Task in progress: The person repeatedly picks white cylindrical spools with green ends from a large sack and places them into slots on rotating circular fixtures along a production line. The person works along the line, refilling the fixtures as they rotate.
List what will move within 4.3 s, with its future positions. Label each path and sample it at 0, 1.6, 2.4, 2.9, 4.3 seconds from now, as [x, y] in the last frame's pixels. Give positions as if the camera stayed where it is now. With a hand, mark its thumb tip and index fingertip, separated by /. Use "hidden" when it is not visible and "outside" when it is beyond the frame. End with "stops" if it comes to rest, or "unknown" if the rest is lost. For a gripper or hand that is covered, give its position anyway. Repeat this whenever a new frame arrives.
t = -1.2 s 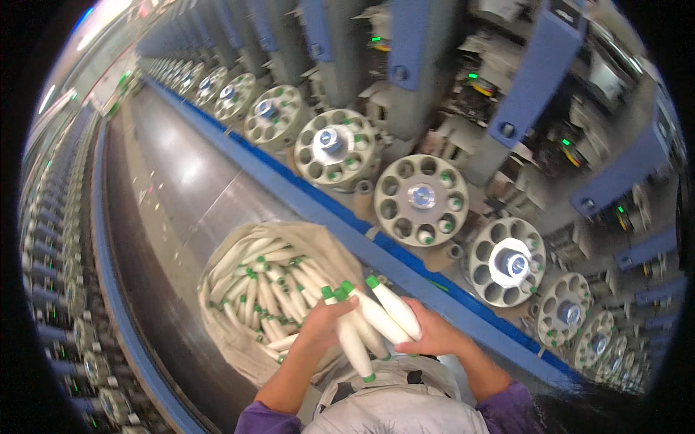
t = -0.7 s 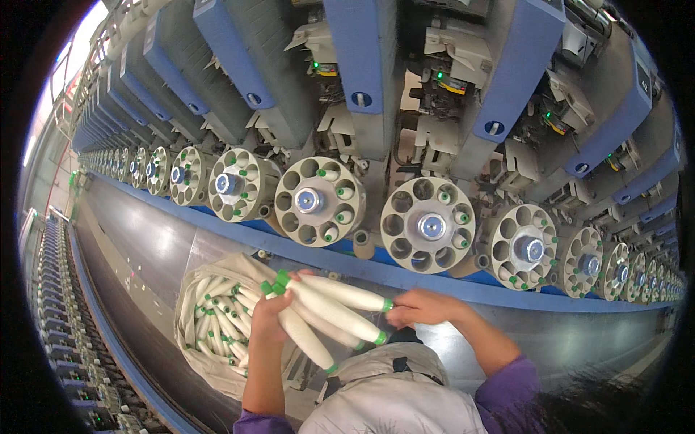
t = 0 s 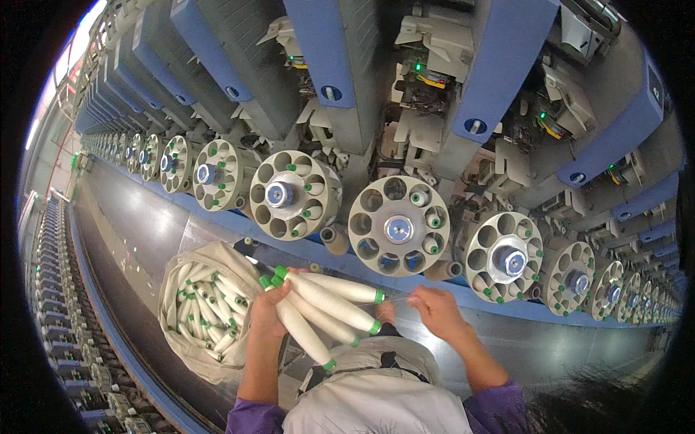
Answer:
bunch of white spools with green ends: [320, 310] [300, 311] [229, 277] [254, 281] [298, 261]
left hand: [286, 283]/[291, 272] [283, 274]/[296, 268] [207, 254]/[210, 252] [237, 250]/[240, 251] [274, 222]/[281, 219]
right hand: [422, 299]/[421, 301] [322, 235]/[313, 235] [274, 284]/[275, 294] [340, 260]/[339, 278] [417, 262]/[414, 259]

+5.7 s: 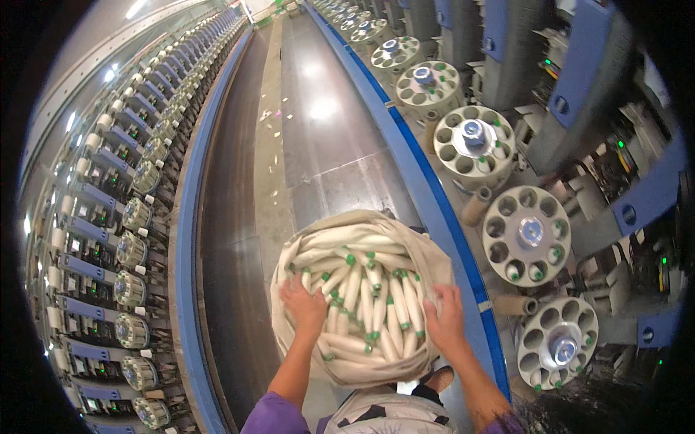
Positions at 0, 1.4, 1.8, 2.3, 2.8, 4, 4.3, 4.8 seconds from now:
large beige sack of spools: [361, 298] [352, 270] stops
bunch of white spools with green ends: hidden [358, 337] [360, 334] [364, 318] [396, 375] [509, 401] [493, 391] [468, 380]
pair of white spools with green ends: hidden [365, 276] [365, 273] [421, 270] [488, 399] hidden hidden hidden
left hand: [319, 291]/[298, 275] [346, 308]/[332, 306] [353, 301]/[356, 305] [371, 295]/[356, 283] [425, 369]/[430, 354] [509, 350]/[508, 340] [485, 337]/[487, 329] [445, 332]/[451, 325]
right hand: [426, 303]/[435, 287] [383, 282]/[378, 265] [350, 298]/[362, 287] [411, 272]/[422, 259] [500, 388]/[514, 364] [536, 408]/[524, 413] [562, 416]/[552, 416] [534, 417]/[513, 425]

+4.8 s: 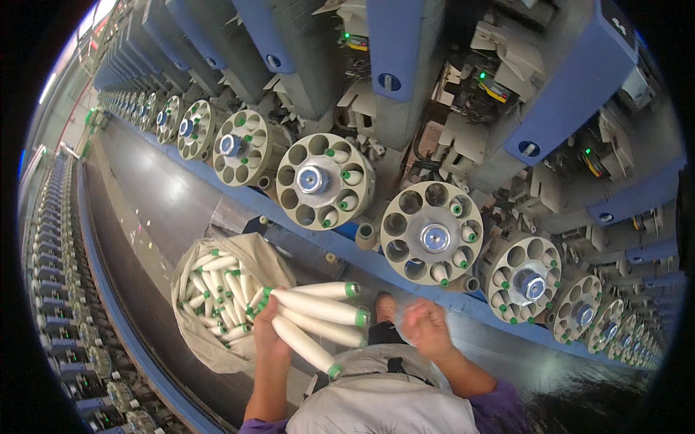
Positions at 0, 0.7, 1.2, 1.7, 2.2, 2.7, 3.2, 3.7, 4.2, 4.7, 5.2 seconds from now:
bunch of white spools with green ends: [315, 319] [319, 310] [358, 281] [246, 259] [253, 276] [246, 250] [271, 230] [312, 211] [386, 206] hidden hidden
left hand: [271, 298]/[281, 290] [277, 291]/[280, 280] [329, 257]/[340, 243] [226, 214]/[236, 227] [238, 244]/[241, 240] [230, 225]/[234, 217] [249, 206]/[256, 200] [277, 188]/[292, 190] [389, 195]/[388, 186] [222, 260]/[218, 249] [227, 277]/[229, 268]
right hand: [415, 308]/[407, 327] [418, 261]/[418, 262] [439, 223]/[434, 219] [318, 293]/[319, 297] [325, 295]/[314, 308] [324, 313]/[326, 310] [341, 278]/[337, 281] [435, 237]/[443, 237] [445, 228]/[452, 223] [276, 235]/[276, 230] [206, 228]/[210, 223]

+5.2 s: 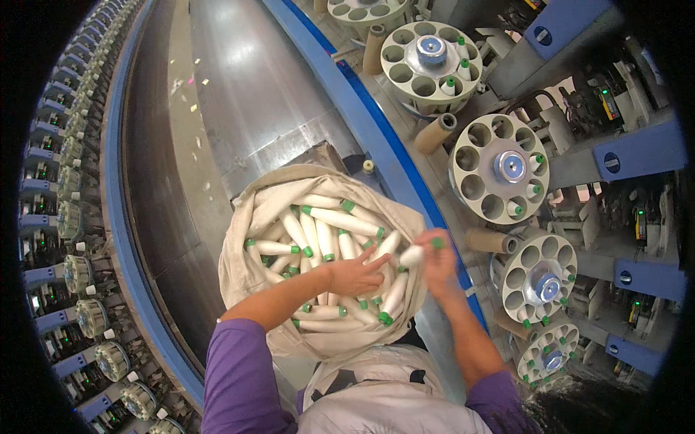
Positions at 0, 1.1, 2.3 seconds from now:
bunch of white spools with green ends: [417, 254] [513, 310] [503, 340]
left hand: [363, 287]/[374, 280] [421, 318]/[444, 271] [525, 305]/[522, 279]
right hand: [412, 249]/[419, 241] [540, 284]/[546, 260] [538, 354]/[526, 353]

